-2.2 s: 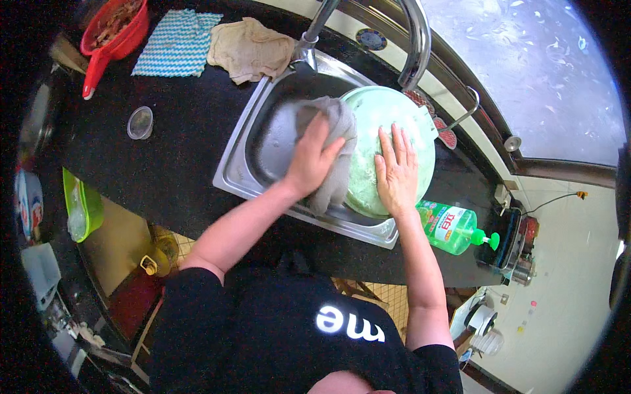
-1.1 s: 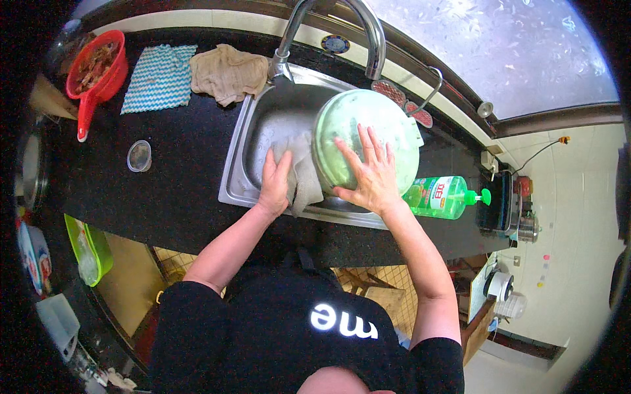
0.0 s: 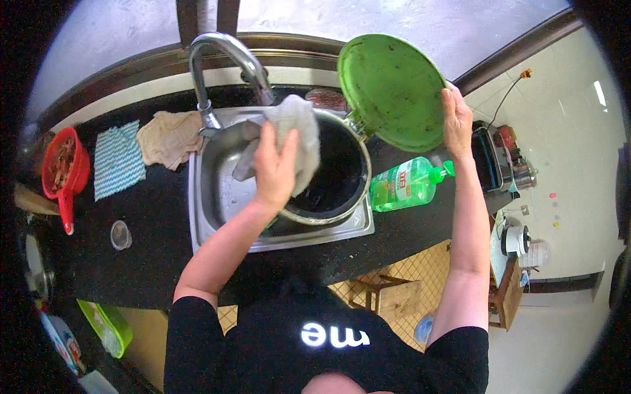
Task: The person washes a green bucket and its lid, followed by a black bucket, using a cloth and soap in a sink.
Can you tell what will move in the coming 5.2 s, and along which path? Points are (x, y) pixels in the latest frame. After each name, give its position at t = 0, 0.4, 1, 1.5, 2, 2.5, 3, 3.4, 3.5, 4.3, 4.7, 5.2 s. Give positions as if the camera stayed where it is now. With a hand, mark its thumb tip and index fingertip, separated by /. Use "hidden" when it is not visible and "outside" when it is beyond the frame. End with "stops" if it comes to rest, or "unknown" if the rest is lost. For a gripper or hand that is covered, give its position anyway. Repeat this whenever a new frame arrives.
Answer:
grey cleaning cloth: (294, 136) (385, 70) (376, 77) (350, 122) (374, 106) (354, 144) (322, 122) (319, 126) (346, 142) (314, 106) (326, 87) (325, 86)
round green bin lid: (394, 93) (383, 88) (385, 87) (386, 96) (381, 85) (383, 102) (365, 97) (367, 94) (374, 96) (379, 101) stops
left hand: (294, 132)/(286, 120) (419, 87)/(400, 65) (431, 108)/(413, 79) (374, 109)/(368, 106) (417, 153)/(424, 131) (373, 167)/(377, 162) (336, 126)/(339, 124) (349, 124)/(346, 111) (374, 150)/(373, 134) (336, 93)/(330, 83) (348, 80)/(346, 68) (350, 83)/(351, 73)
right hand: (446, 90)/(439, 80) (435, 90)/(426, 83) (436, 94)/(424, 89) (424, 99)/(419, 91) (435, 96)/(422, 97) (433, 98)/(425, 96) (417, 95)/(412, 88) (414, 92)/(410, 86) (420, 95)/(414, 92) (420, 110)/(419, 100) (423, 111)/(423, 103) (415, 109)/(417, 97)

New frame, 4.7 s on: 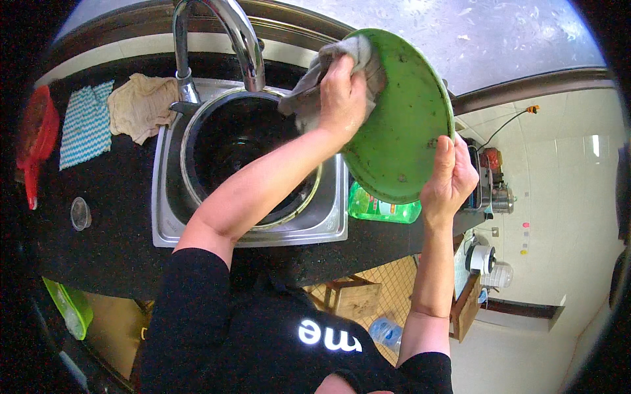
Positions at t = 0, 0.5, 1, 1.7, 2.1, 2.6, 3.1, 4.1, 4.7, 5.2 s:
grey cleaning cloth: (330, 77) (330, 75) (318, 85) (299, 148) (318, 166) (358, 186) (344, 205) (330, 156) (332, 169) (324, 188)
light green pedal bin: (187, 163) (187, 163) (187, 163) (187, 163) (187, 163) (187, 163) (187, 163) (251, 228) stops
round green bin lid: (394, 114) (393, 113) (391, 116) (373, 107) (386, 111) (416, 125) (416, 125) (391, 131) (397, 139) (391, 141)
left hand: (358, 74)/(359, 60) (360, 78)/(364, 67) (343, 89)/(350, 71) (299, 114)/(321, 100) (341, 162)/(359, 119) (382, 180)/(409, 152) (359, 156)/(394, 129) (416, 107)/(418, 91) (426, 116)/(417, 108) (423, 120)/(421, 110)
right hand: (441, 136)/(441, 125) (436, 133)/(438, 118) (432, 136)/(438, 123) (384, 150)/(389, 130) (409, 171)/(417, 139) (371, 204)/(393, 165) (381, 211)/(365, 187) (316, 172)/(325, 164) (318, 179)/(331, 175) (308, 207)/(319, 204)

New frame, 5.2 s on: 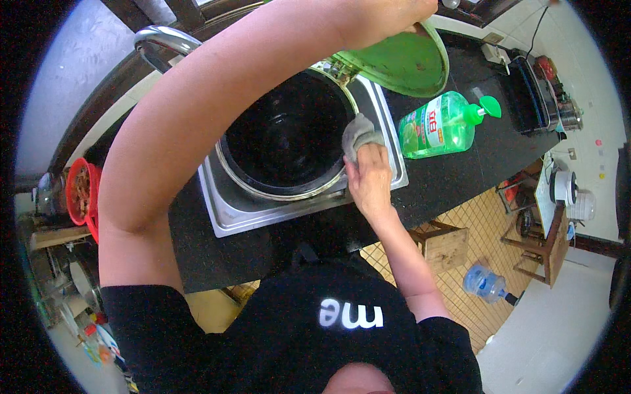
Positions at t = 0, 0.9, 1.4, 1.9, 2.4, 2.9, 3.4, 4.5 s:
grey cleaning cloth: (360, 135) (350, 141) (307, 163) (308, 170) (321, 162) (284, 156) (277, 137) (264, 92)
light green pedal bin: (288, 197) (311, 183) (284, 174) (288, 174) (299, 178) (264, 159) stops
round green bin lid: (394, 59) (306, 83) stops
black inner bucket: (288, 134) (289, 124) (292, 114) (298, 110) (303, 111) (294, 93) (332, 99) (331, 128)
left hand: (406, 20)/(399, 11) (249, 160)/(248, 159) (255, 153)/(254, 154) (263, 154)/(263, 157) (269, 152)/(269, 155) (303, 162)/(255, 142) (307, 155)/(260, 140) (299, 160)/(261, 137)
right hand: (349, 159)/(359, 153) (356, 170)/(353, 156) (306, 195)/(298, 191) (303, 187)/(296, 180) (320, 183)/(315, 178) (276, 129)/(274, 116) (246, 106)/(248, 95) (260, 90)/(266, 84)

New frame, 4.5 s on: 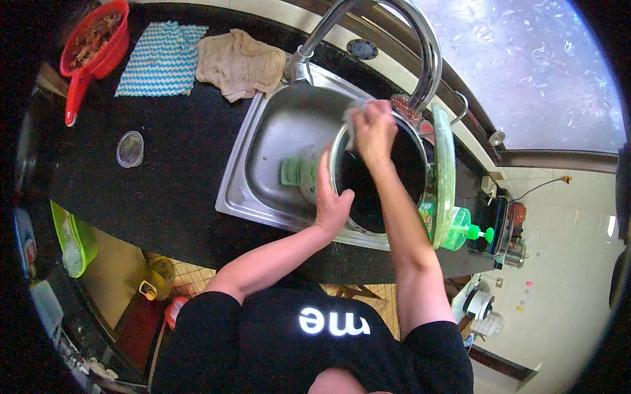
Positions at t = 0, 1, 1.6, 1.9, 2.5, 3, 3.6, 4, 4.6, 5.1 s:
grey cleaning cloth: (357, 116) (362, 139) (343, 126) (371, 132) (384, 140) (372, 128) (402, 192) (392, 195) (348, 216) (336, 212)
light green pedal bin: (314, 172) (309, 167) (311, 165) (312, 164) (312, 164) (317, 166) (316, 173) (316, 170) (341, 142) (334, 148)
black inner bucket: (375, 179) (368, 181) (367, 182) (374, 171) (377, 169) (382, 173) (382, 164) (380, 162) (343, 147) (337, 145)
left hand: (347, 191)/(329, 149) (341, 166)/(333, 133) (340, 167)/(331, 131) (343, 170)/(331, 134) (344, 167)/(331, 133) (344, 163)/(336, 129) (346, 163)/(336, 134) (346, 162)/(338, 133) (341, 160)/(332, 132) (338, 155)/(332, 122)
right hand: (356, 112)/(363, 111) (366, 114)/(373, 111) (344, 121)/(346, 112) (376, 101)/(380, 97) (400, 116)/(406, 115) (375, 105)/(377, 105) (431, 161)/(435, 162) (437, 176)/(443, 171) (383, 209)/(388, 193) (382, 212)/(385, 200)

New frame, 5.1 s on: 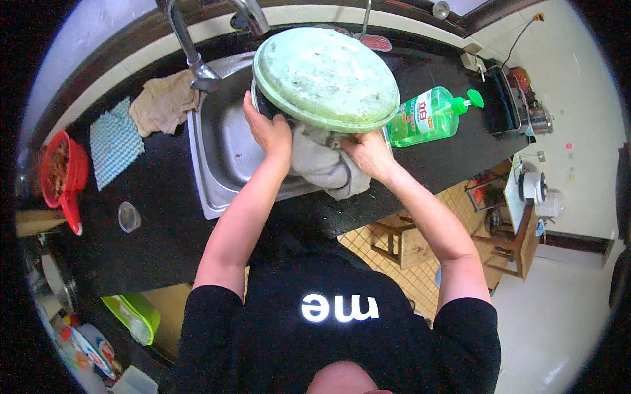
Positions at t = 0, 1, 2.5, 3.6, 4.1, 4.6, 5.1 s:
grey cleaning cloth: (325, 163) (247, 166) stops
light green pedal bin: (271, 110) (305, 152) (305, 152) (305, 152) (325, 152) (338, 131) (329, 123)
round green bin lid: (326, 79) (326, 79) (326, 79) (326, 79) (312, 96) (303, 86) (292, 87)
black inner bucket: (268, 106) (329, 108) (356, 74) (482, 209) (412, 254) (376, 233) (381, 237)
left hand: (278, 113)/(252, 92) (313, 84)/(316, 80) (272, 98)/(290, 91) (439, 136)/(480, 124) (288, 163)/(328, 125) (265, 145)/(303, 115) (262, 138)/(302, 117)
right hand: (345, 137)/(343, 124) (316, 161)/(318, 140) (398, 110)/(382, 73) (529, 283)/(532, 271) (418, 276)/(427, 270) (377, 251)/(379, 245) (365, 242)/(367, 239)

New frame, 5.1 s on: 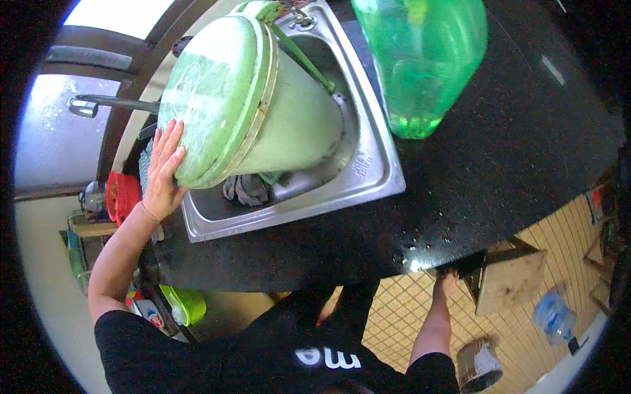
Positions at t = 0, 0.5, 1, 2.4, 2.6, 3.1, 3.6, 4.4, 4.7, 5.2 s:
grey cleaning cloth: (246, 189) (246, 189) (246, 189) (246, 189) (246, 189) (245, 148) (246, 195) (208, 107) (186, 107) (196, 97)
light green pedal bin: (291, 123) (292, 117) (273, 122) (190, 159) (191, 139) (193, 138) (194, 125) (197, 125) (200, 133) (207, 135)
round green bin lid: (215, 100) (213, 100) (210, 104) (240, 50) (251, 42) (247, 30) (257, 25) (257, 33) (246, 43) (273, 23)
black inner bucket: (461, 266) (437, 287) hidden hidden hidden hidden hidden hidden hidden hidden
left hand: (189, 170)/(185, 145) (188, 172)/(179, 150) (175, 162)/(168, 146) (168, 104)/(188, 98) (203, 159)/(202, 136) (258, 177)/(259, 161) (240, 199)/(244, 186) (214, 97)/(210, 87) (186, 87)/(182, 79) (192, 57)/(184, 44)
right hand: (441, 270)/(445, 266) (420, 265)/(425, 262) (415, 263)/(418, 260) (204, 144)/(164, 84) (204, 126)/(165, 70) (194, 107)/(166, 53) (205, 98)/(175, 40) (213, 118)/(177, 55) (216, 126)/(175, 80) (204, 96)/(181, 39)

